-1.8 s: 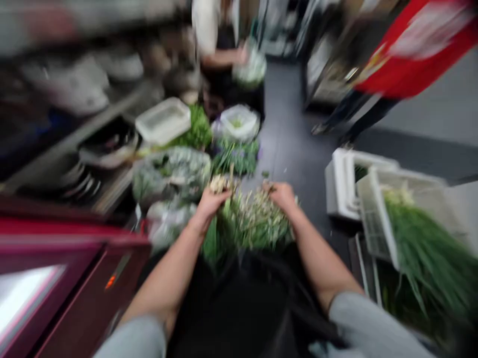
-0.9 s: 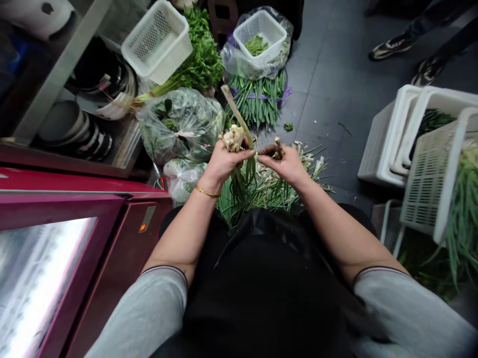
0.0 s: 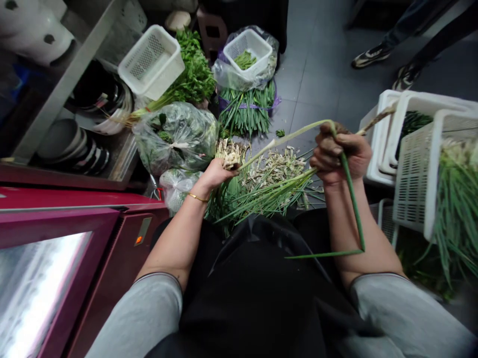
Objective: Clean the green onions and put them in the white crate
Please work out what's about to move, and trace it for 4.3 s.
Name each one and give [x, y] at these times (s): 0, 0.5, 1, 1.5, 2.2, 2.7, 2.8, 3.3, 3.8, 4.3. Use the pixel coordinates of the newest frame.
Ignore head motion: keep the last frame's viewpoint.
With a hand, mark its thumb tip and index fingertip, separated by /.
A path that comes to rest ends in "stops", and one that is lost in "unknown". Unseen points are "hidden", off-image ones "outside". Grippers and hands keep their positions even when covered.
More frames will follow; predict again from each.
bunch of peeled green onions: [230, 169] [238, 173] [250, 179] [230, 172] [240, 172] [239, 175] [240, 175] [242, 176] [242, 178] [245, 180]
single green onion: hidden hidden hidden hidden [251, 170] [257, 160] [259, 161] [260, 162] [259, 171] [262, 176]
single green onion: hidden hidden hidden hidden hidden hidden hidden hidden [294, 151] [306, 157]
right hand: [332, 127]/[314, 132] [355, 123]/[339, 126] [255, 175]/[261, 176] [280, 145]/[278, 160] [268, 155]/[264, 156] [253, 165]/[261, 166] [255, 164]/[263, 165] [263, 164]/[261, 163] [281, 143]/[280, 155] [281, 144]/[287, 147]

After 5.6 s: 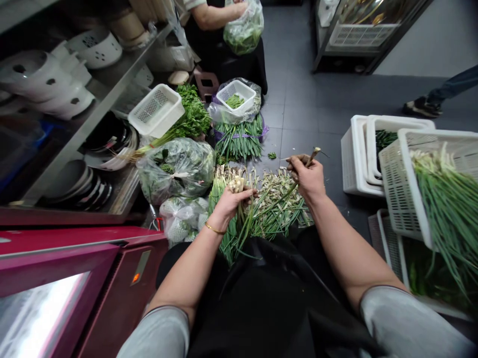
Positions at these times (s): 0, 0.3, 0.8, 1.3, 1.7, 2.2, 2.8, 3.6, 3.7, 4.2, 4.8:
bunch of peeled green onions: [238, 197] [234, 195] [226, 194] [239, 197] [231, 198] [232, 195] stops
single green onion: [251, 204] [255, 203] [271, 205] [272, 210] [267, 209] [269, 210] [268, 209] [268, 209] [268, 208] [269, 210] [269, 213]
left hand: [255, 191]/[252, 192] [249, 183]/[243, 184] [240, 182]/[237, 184] [258, 193]/[250, 197] [250, 193]/[246, 195] [251, 187]/[245, 188] [244, 185]/[241, 186] [242, 180]/[239, 184] [243, 180]/[240, 184] [242, 183]/[238, 186] [245, 181]/[243, 180]
right hand: [288, 158]/[286, 161] [245, 200]/[248, 200] [262, 199]/[258, 205] [256, 202]/[253, 208] [260, 204]/[254, 211] [256, 201]/[252, 207] [259, 201]/[252, 207] [257, 201]/[253, 207] [256, 202]/[254, 208] [257, 205]/[255, 210] [253, 200]/[257, 205]

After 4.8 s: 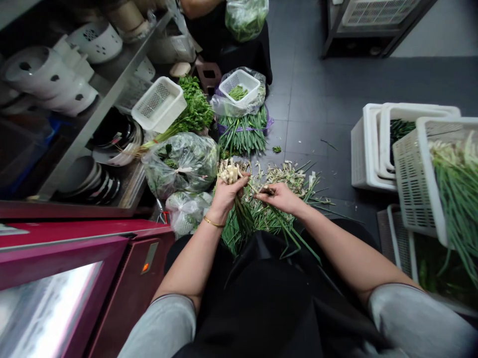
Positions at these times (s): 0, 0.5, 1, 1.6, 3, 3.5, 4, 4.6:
bunch of peeled green onions: [234, 189] [220, 186] [240, 198] [244, 196] [239, 196] [235, 195] [240, 197] [240, 196]
single green onion: hidden [297, 176] [277, 185] [263, 182] [257, 183] [251, 188] [258, 188] [258, 192]
left hand: [248, 176]/[246, 175] [226, 171]/[228, 173] [258, 191]/[255, 187] [261, 194]/[258, 190] [257, 194]/[252, 190] [252, 191]/[248, 188] [258, 194]/[253, 191] [255, 197]/[251, 193]
right hand: [257, 195]/[261, 200] [281, 159]/[278, 165] [267, 163]/[267, 179] [260, 185]/[260, 181] [256, 190]/[256, 184] [291, 158]/[289, 159] [252, 192]/[261, 197] [306, 160]/[308, 163]

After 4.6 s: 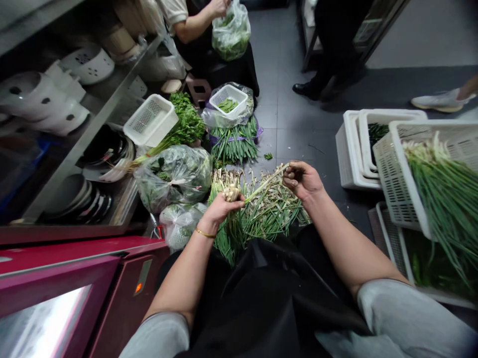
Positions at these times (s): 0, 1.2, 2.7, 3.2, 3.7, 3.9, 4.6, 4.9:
bunch of peeled green onions: [232, 204] [244, 205] [178, 208] [183, 203] [211, 199] [229, 200] [229, 199] [225, 203]
single green onion: hidden hidden [247, 183] [245, 189] [239, 177] [243, 183] [244, 188] [240, 195]
left hand: [246, 204]/[243, 200] [262, 203]/[259, 206] [173, 202]/[175, 210] [182, 197]/[184, 203] [225, 188]/[224, 187] [243, 192]/[241, 187] [245, 193]/[239, 188] [238, 204]/[234, 198]
right hand: [290, 165]/[293, 168] [300, 166]/[302, 173] [240, 181]/[241, 181] [240, 187]/[241, 187] [239, 176]/[242, 172] [244, 185]/[248, 181] [240, 185]/[247, 191] [257, 170]/[263, 177]

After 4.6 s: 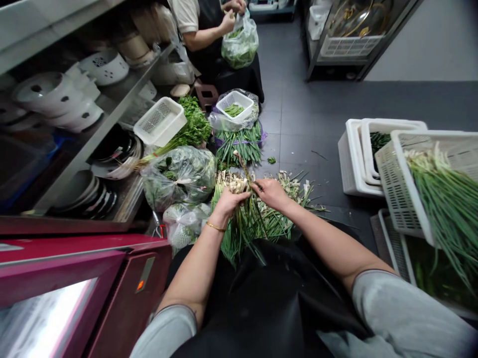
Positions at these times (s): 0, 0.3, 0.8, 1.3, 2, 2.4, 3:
bunch of peeled green onions: [237, 199] [232, 203] [228, 203] [233, 203] [232, 207] [234, 206] [227, 203]
single green onion: [251, 189] [248, 196] [243, 196] [252, 183] [246, 195] [245, 191] [236, 190]
left hand: [253, 193]/[246, 189] [245, 204]/[241, 199] [242, 202]/[236, 199] [251, 199]/[248, 191] [247, 203]/[249, 199] [250, 199]/[248, 192] [236, 192]/[236, 191]
right hand: [248, 186]/[254, 192] [266, 172]/[270, 178] [310, 145]/[303, 156] [245, 185]/[252, 185] [307, 145]/[297, 157] [246, 191]/[249, 191] [266, 181]/[274, 180]

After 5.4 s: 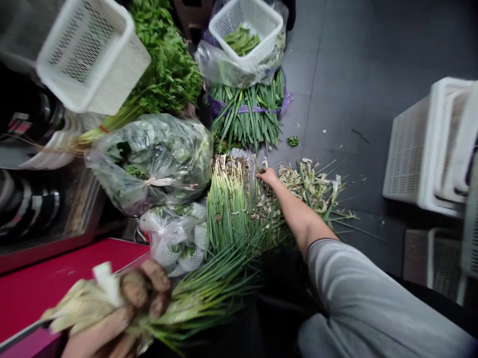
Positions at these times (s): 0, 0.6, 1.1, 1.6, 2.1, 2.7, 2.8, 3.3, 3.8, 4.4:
bunch of peeled green onions: [146, 303] outside [259, 317] [263, 306] [268, 311] [266, 305] [256, 297] [261, 313] [271, 327] [262, 322]
single green onion: [261, 179] [336, 336] [303, 292] [298, 288] [311, 311] [292, 302] [282, 291] [295, 311] [306, 321] [293, 322]
left hand: [133, 304]/[138, 301] outside/[302, 321] [313, 326]/[285, 284] [305, 310]/[286, 278] [313, 323]/[295, 277] [309, 316]/[290, 281] [295, 305]/[276, 274] [301, 321]/[282, 280] [325, 343]/[294, 290] [303, 326]/[284, 285]
right hand: [257, 175]/[259, 174] outside/[326, 292] [310, 297]/[315, 291] [301, 302]/[316, 292] [337, 308]/[337, 298] unknown

